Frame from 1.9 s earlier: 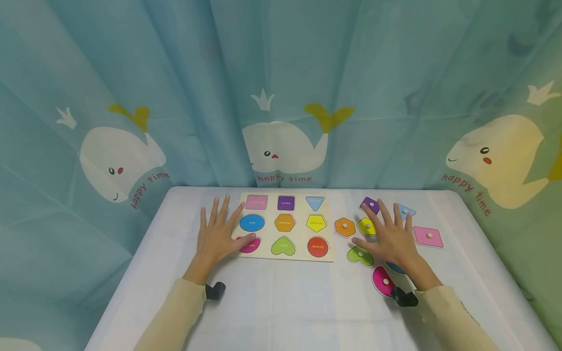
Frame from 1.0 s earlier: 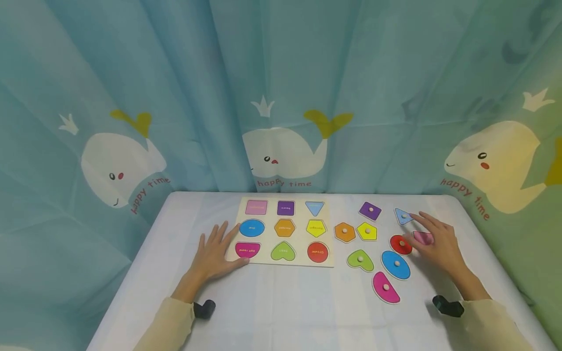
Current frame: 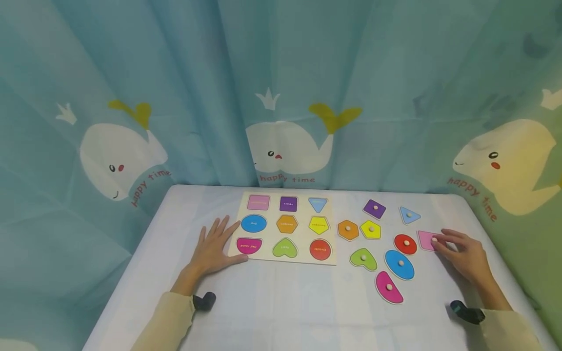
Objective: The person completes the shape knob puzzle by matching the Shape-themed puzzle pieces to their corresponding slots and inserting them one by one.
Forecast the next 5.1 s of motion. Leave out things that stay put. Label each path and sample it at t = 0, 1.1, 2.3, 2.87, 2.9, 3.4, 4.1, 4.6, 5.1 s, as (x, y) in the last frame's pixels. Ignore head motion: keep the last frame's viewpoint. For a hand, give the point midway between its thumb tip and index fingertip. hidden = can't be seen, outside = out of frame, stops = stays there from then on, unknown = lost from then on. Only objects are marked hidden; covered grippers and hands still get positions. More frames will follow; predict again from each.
pink rectangle puzzle piece: (432, 241) (414, 218) (302, 198) (265, 203) (264, 203) (258, 203) stops
right hand: (436, 240) (415, 215) (304, 198) (267, 202) (266, 202) (260, 203) (258, 204) (258, 204) (265, 201)

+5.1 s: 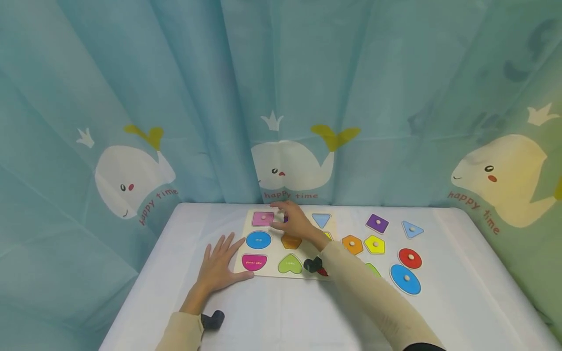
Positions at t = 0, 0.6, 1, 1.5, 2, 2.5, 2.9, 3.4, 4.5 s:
purple square puzzle piece: (378, 223) (378, 223) (378, 223) (378, 223) (377, 222) (377, 221) (377, 222) (377, 222) (334, 210)
right hand: (270, 216) (324, 209) (364, 210) (377, 217) (379, 223) (381, 222) (381, 223) (381, 222) (335, 210)

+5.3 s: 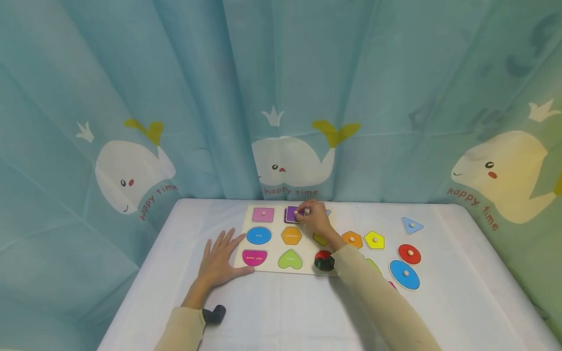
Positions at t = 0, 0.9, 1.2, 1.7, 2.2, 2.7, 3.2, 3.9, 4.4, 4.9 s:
right hand: (296, 214) (293, 215) (293, 216) (293, 216) (306, 210) (343, 206) (375, 206) (411, 214) (414, 222) (414, 226)

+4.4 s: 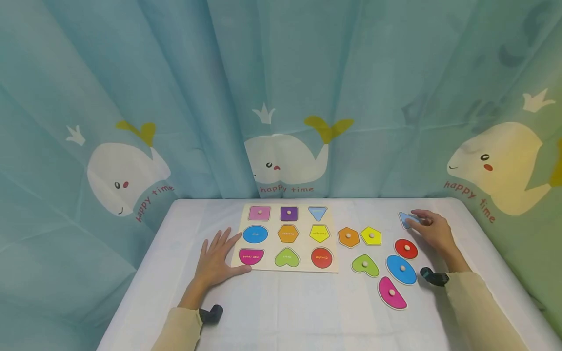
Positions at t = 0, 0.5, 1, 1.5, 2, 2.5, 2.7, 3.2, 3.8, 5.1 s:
light blue triangle puzzle piece: (407, 219) (407, 220) (407, 220) (407, 220) (397, 212) (376, 208) (363, 207) (332, 205) (317, 211) (317, 212)
right hand: (411, 217) (411, 221) (412, 222) (412, 222) (402, 214) (379, 209) (365, 207) (334, 206) (319, 211) (317, 212)

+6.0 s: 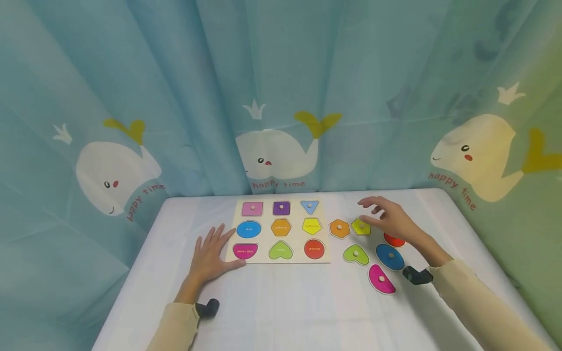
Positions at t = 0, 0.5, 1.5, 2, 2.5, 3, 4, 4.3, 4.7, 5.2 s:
blue oval puzzle piece: (390, 256) (390, 256) (390, 256) (390, 256) (390, 257) (390, 254) (360, 213) (343, 207) (315, 204) (282, 209)
right hand: (361, 213) (388, 238) (391, 258) (392, 258) (392, 258) (392, 254) (362, 212) (344, 206) (316, 204) (282, 209)

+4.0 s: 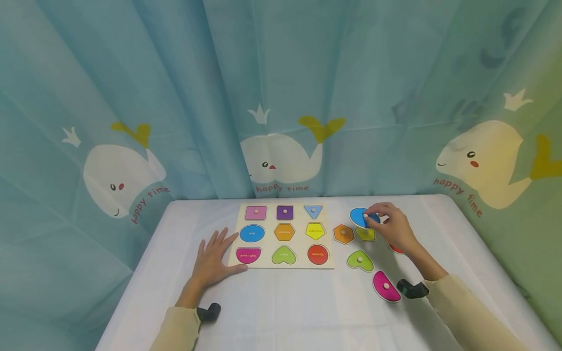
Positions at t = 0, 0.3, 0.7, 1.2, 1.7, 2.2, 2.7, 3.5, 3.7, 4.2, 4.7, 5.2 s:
blue oval puzzle piece: (364, 218) (347, 211) (319, 208) (286, 213) (263, 223) (256, 231) stops
right hand: (366, 217) (348, 211) (320, 208) (286, 213) (262, 222) (255, 230) (252, 232) (251, 231) (251, 232) (252, 232) (253, 233) (269, 228)

